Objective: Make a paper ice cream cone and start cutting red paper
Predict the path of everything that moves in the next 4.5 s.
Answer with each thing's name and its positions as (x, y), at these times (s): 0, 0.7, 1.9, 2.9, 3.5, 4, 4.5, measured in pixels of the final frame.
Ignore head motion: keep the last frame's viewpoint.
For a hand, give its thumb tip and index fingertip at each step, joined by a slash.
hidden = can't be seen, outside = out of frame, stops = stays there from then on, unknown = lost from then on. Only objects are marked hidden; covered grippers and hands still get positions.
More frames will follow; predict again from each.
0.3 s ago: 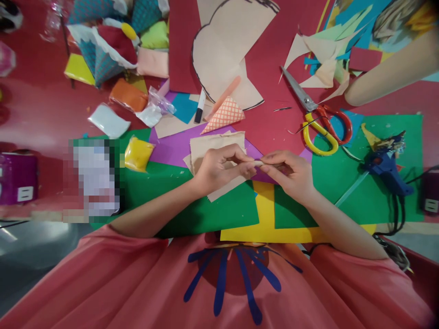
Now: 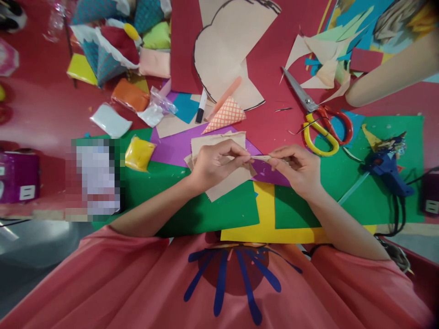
orange crosshatched paper cone: (227, 114) (227, 114) (227, 116) (258, 151) (253, 162) stops
rolled beige tissue: (263, 159) (264, 157) (280, 140) (280, 151) hidden hidden hidden
left hand: (251, 157)/(246, 158) (248, 156)/(247, 159) (215, 125)/(215, 117) (238, 152)/(245, 136) (229, 150)/(231, 151) (233, 158)/(234, 154) (241, 162)/(238, 153)
right hand: (268, 161)/(268, 160) (266, 159)/(267, 153) (287, 138)/(295, 136) (278, 152)/(274, 153) (265, 177)/(251, 180) (254, 188)/(241, 175) (254, 189)/(241, 168)

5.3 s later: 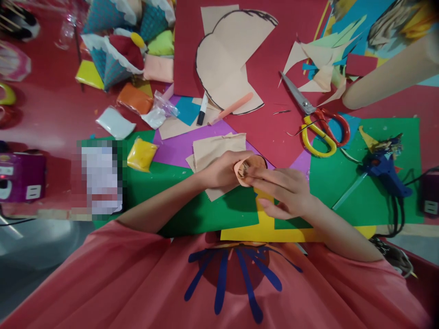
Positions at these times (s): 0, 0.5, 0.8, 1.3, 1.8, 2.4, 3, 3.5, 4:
orange crosshatched paper cone: (244, 172) (242, 169) (239, 163) (238, 163) (235, 161) (236, 163) (236, 162) (236, 162) hidden
left hand: (255, 175)/(257, 176) (252, 176)/(254, 174) (257, 173)/(257, 163) (250, 169)/(253, 163) (248, 165)/(243, 160) (247, 165)/(245, 161) (248, 168)/(237, 163) (246, 165)/(236, 161) unknown
right hand: (259, 200)/(243, 185) (235, 196)/(239, 174) (249, 183)/(241, 174) (243, 179)/(235, 169) (244, 179)/(232, 163) (242, 182)/(234, 168) (241, 183)/(224, 169) (242, 177)/(231, 162) (241, 179)/(233, 163)

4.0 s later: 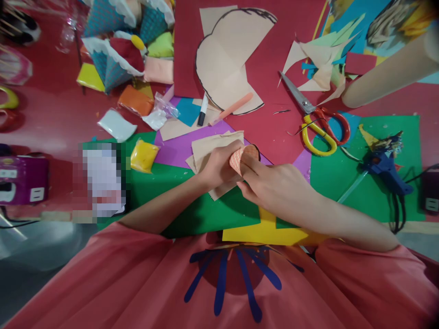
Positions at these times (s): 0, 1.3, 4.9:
beige tissue sheet: (211, 145) (226, 165) (266, 109)
right hand: (243, 179)/(234, 163) (239, 192)/(227, 185) (264, 142)/(255, 136)

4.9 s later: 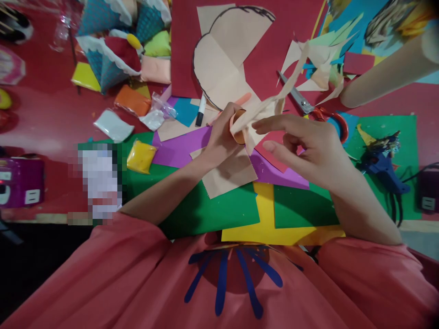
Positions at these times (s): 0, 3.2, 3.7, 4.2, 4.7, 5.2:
orange crosshatched paper cone: (238, 128) hidden (250, 131) (253, 137) stops
beige tissue sheet: (264, 110) (249, 140) (273, 116) (270, 120) (267, 124) (265, 122)
right hand: (263, 143)/(253, 136) (230, 176)/(241, 140) (267, 123)/(252, 107) unknown

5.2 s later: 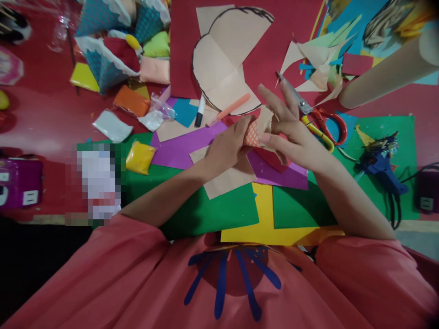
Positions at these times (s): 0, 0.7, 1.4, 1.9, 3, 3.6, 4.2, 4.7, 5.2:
orange crosshatched paper cone: (252, 135) (250, 132) (250, 131) (250, 131) (252, 135) (249, 137) (241, 132) (252, 134) (255, 141)
beige tissue sheet: (264, 122) (261, 122) (262, 124) (264, 120) (263, 116) (264, 123) (260, 116) (268, 114) (263, 126)
left hand: (248, 143)/(253, 118) (248, 140)/(248, 122) (248, 140)/(251, 120) (246, 143)/(250, 119) (248, 147)/(250, 121) (256, 145)/(254, 123) (252, 139)/(250, 123) (265, 145)/(263, 123) (271, 155)/(268, 139)
right hand: (254, 141)/(266, 151) (262, 140)/(265, 153) (259, 141)/(260, 149) (255, 148)/(263, 151) (246, 151)/(261, 151) (267, 128)/(268, 136) (250, 153)/(241, 138) (253, 146)/(246, 142) (259, 153)/(252, 148)

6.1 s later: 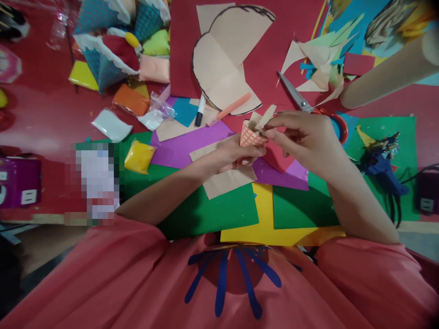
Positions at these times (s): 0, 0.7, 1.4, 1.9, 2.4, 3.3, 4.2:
beige tissue sheet: (261, 121) (256, 133) (251, 139) (247, 146) (248, 142) (248, 145) (249, 147)
left hand: (268, 153)/(259, 149) (265, 166)/(255, 159) (267, 144)/(254, 132) unknown
right hand: (266, 131)/(258, 134) (255, 165)/(263, 160) (269, 150)/(251, 140) (254, 161)/(247, 151) (261, 160)/(251, 149) (258, 161)/(250, 152) (248, 166)/(245, 147)

